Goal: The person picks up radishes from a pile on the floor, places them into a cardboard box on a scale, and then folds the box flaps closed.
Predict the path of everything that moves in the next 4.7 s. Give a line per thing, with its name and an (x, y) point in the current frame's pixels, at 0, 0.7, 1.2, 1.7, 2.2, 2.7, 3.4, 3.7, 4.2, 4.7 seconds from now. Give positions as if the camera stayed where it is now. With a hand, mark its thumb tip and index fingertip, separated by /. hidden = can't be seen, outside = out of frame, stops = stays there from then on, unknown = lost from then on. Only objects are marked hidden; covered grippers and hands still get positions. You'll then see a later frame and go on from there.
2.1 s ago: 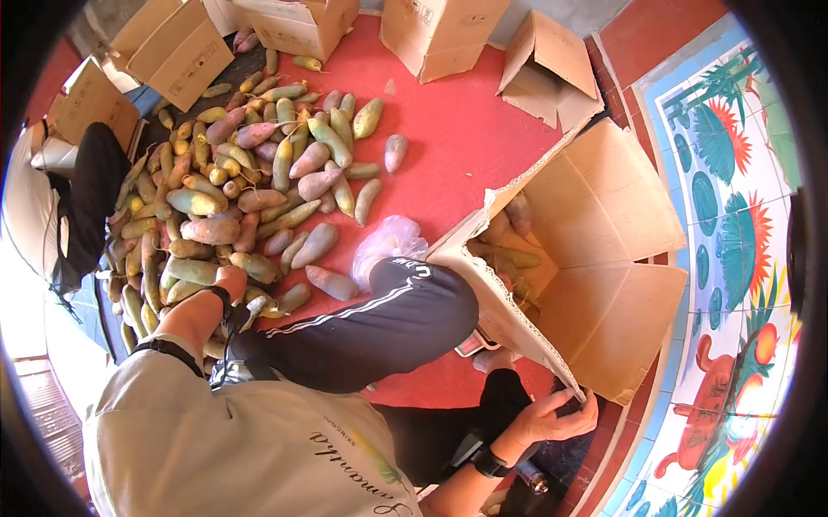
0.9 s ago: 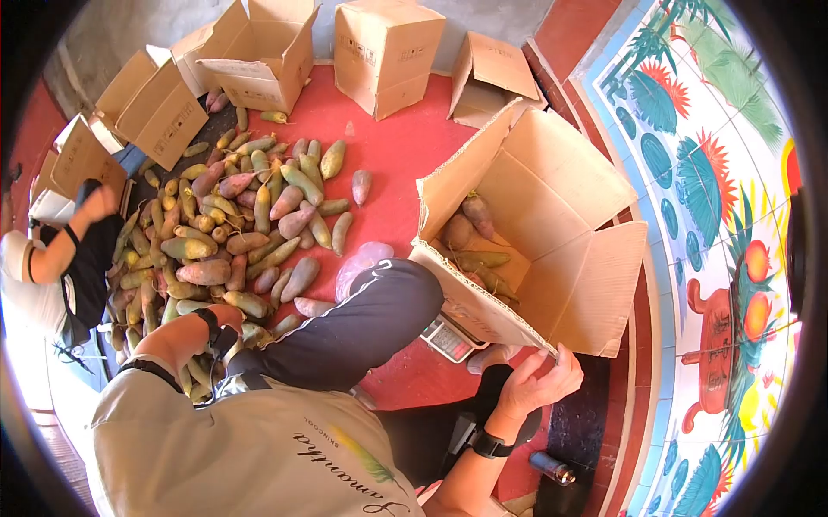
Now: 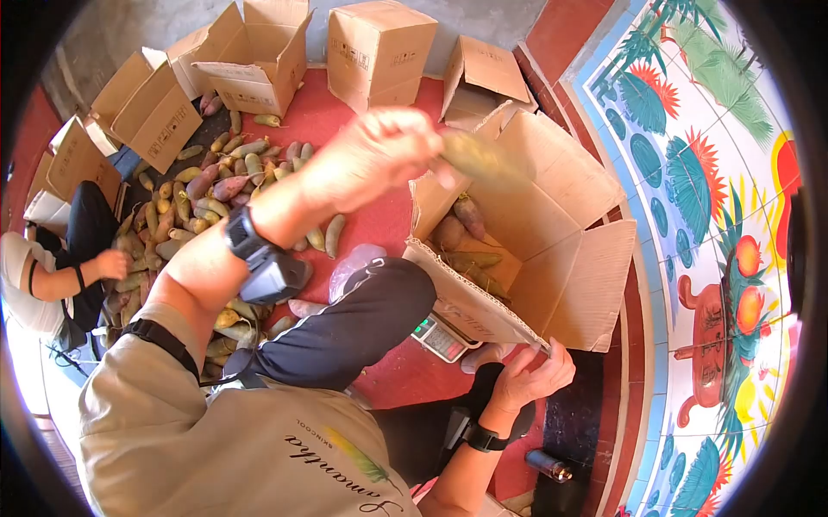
large open cardboard box: (520, 233) (514, 233) (507, 235) (508, 231) (517, 229) (526, 238) (568, 271) (572, 278) (549, 256) (536, 246)
slim green radish: (481, 158) (475, 258) (475, 258) (475, 258) (475, 258) (475, 258) hidden hidden hidden hidden
yellow-green radish with long root: hidden hidden hidden hidden (260, 251) (357, 102) (476, 203) (447, 247) (456, 263) (475, 260)
left hand: (437, 141)/(432, 160) (371, 203)/(371, 205) (244, 313)/(248, 308) (243, 318)/(242, 317) (235, 222)/(238, 236) (320, 6)/(316, 39) (529, 163)/(515, 182) (482, 232)/(468, 243) (468, 235)/(453, 242) (535, 219)/(523, 231)

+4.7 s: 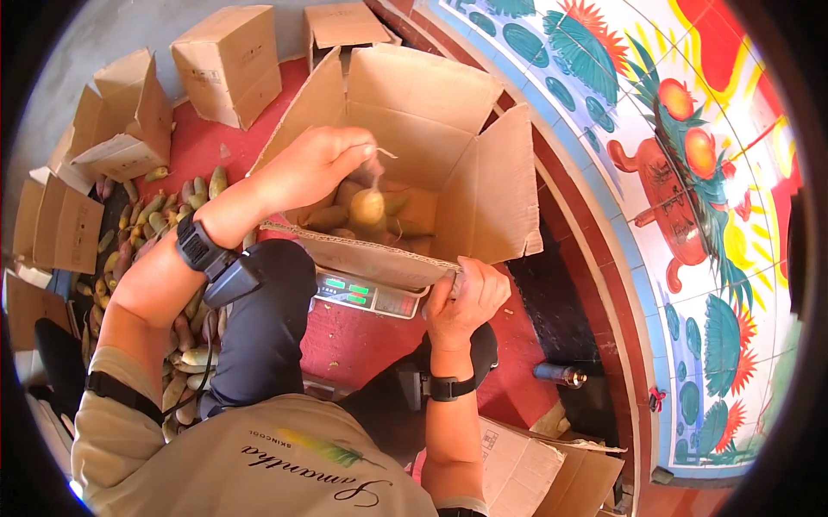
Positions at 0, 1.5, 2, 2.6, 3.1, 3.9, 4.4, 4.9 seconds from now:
large open cardboard box: (401, 174) (378, 174) (381, 175) (391, 176) (389, 177) (389, 162) (390, 166) (393, 168)
yellow-green radish with long root: (367, 215) (335, 193) stops
tapered grey-purple radish: (249, 328) (249, 328) (249, 328) (262, 325) (268, 328) (233, 306) (176, 189) (360, 207)
left hand: (371, 149)/(370, 167) (205, 219)/(211, 216) (212, 314)/(212, 314) (254, 338)/(254, 332) (257, 345)/(257, 328) (239, 319)/(231, 327) (166, 233)/(188, 218) (345, 208)/(326, 198)
right hand: (454, 273)/(464, 258) (459, 276)/(473, 259) (483, 282)/(511, 266) (491, 285)/(528, 272) (472, 272)/(521, 265) (483, 281)/(519, 265) (482, 292)/(490, 283) (476, 292)/(485, 287)

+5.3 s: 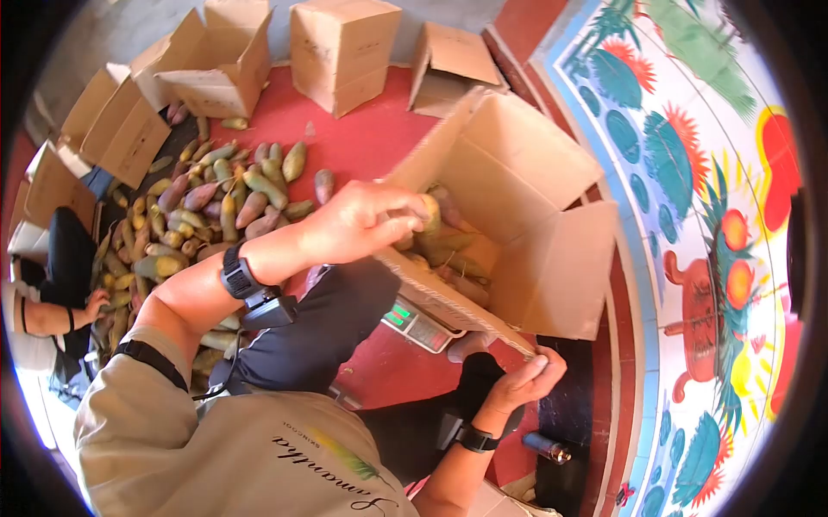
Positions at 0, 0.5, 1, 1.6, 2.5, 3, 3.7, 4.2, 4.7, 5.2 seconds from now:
large open cardboard box: (494, 222) (484, 221) (478, 221) (474, 220) (491, 219) (492, 218) (487, 215) (477, 220) stops
short yellow-green radish: hidden (229, 312) (229, 312) (232, 325) (259, 248) (447, 187) (455, 273) (455, 273) hidden hidden
left hand: (409, 220)/(418, 216) (244, 256)/(243, 256) (226, 328)/(224, 308) (218, 335)/(215, 320) (241, 248)/(240, 262) (394, 168)/(390, 205) (323, 214)/(332, 212) (261, 313)/(261, 313) (259, 343)/(269, 327) (262, 348)/(266, 338)

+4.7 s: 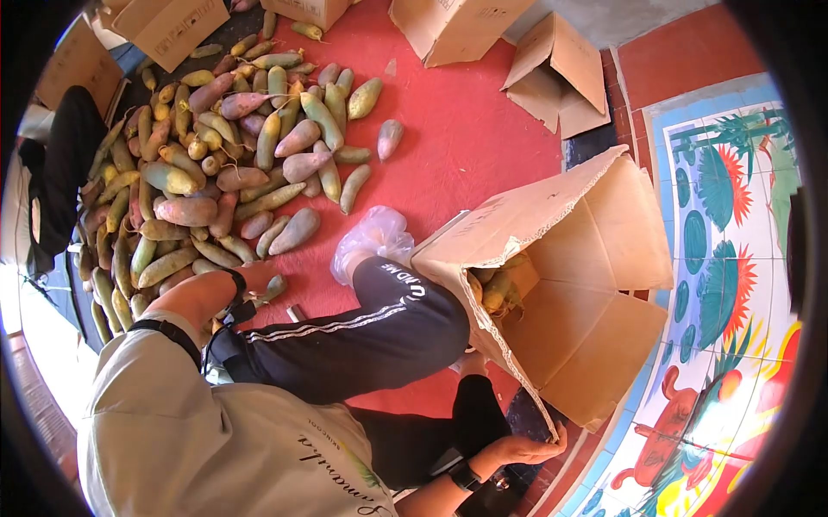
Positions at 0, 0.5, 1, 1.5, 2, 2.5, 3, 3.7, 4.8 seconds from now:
large open cardboard box: (546, 278) (550, 278) (554, 278) (571, 295) (582, 305) (584, 298) (557, 283) (543, 278) (563, 291)
plump green radish with curled root: (273, 287) (271, 292) (266, 268) (332, 162) (535, 272) (509, 308) (509, 308) hidden hidden
stubby green radish: hidden hidden (236, 305) (236, 305) (236, 305) (236, 305) (236, 305) (258, 301) (308, 195)
left hand: (263, 291)/(278, 275) (265, 299)/(272, 287) (267, 269)/(265, 237) (308, 185)/(294, 145) (533, 329)/(543, 270) (495, 326)/(522, 303) (248, 279)/(257, 270) (254, 307)/(266, 287) (295, 183)/(285, 147)

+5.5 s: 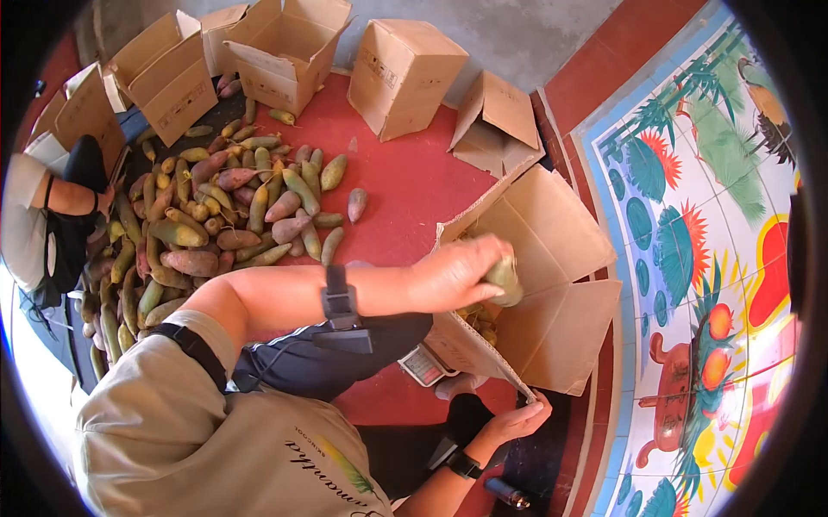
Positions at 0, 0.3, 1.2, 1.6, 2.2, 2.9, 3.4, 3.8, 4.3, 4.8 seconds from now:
large open cardboard box: (528, 284) (525, 282) (494, 281) (497, 280) (498, 278) (512, 281) (511, 283) (505, 275) stops
long green radish: hidden hidden hidden hidden (225, 354) (424, 190) (458, 277) stops
left hand: (495, 291)/(506, 258) (450, 275)/(467, 252) (259, 354)/(273, 343) (264, 353)/(273, 346) (235, 337)/(239, 332) (368, 182)/(368, 172) (375, 213)/(383, 212) (294, 262)/(295, 257) (289, 285)/(299, 267) (288, 289)/(296, 275)

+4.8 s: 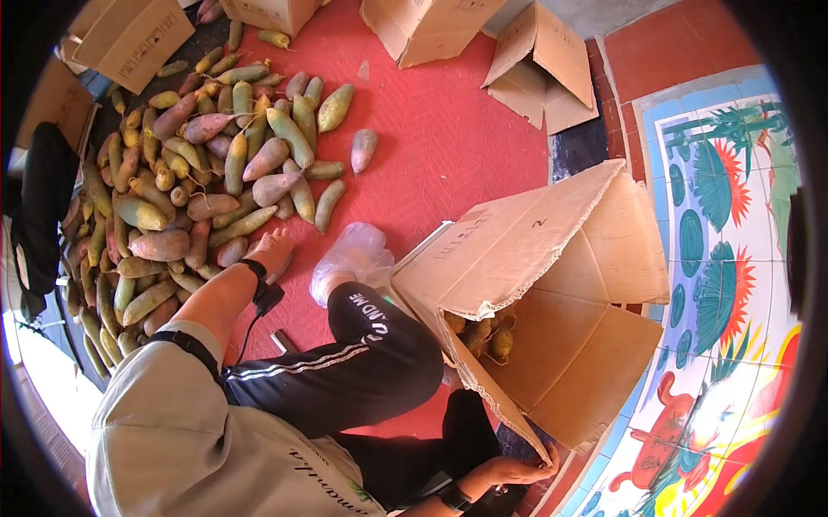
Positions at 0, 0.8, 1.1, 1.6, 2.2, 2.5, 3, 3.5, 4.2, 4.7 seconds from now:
large open cardboard box: (537, 297) (569, 314) (571, 330) (571, 361) (555, 344) (560, 335) (558, 324) (568, 335) (555, 357) (544, 345)
large dusky purple radish: (277, 252) (285, 235) (435, 304) (557, 440) (481, 340) (258, 175) (160, 138) hidden hidden hidden
left hand: (274, 264)/(283, 244) (271, 244)/(267, 198) (361, 290)/(336, 177) (506, 414)/(567, 370) (417, 316)/(406, 217) (233, 170)/(205, 124) (175, 145)/(141, 122) (383, 305)/(397, 232) (542, 329)/(560, 301) (493, 249)/(498, 233)
right hand: (549, 472)/(554, 448) (544, 468)/(542, 447) (544, 464)/(542, 447) (544, 470)/(549, 453) (551, 479)/(550, 460) (552, 472)/(548, 456) (550, 466)/(548, 450) (549, 470)/(550, 453) (512, 457)/(506, 458) (476, 456)/(488, 448)

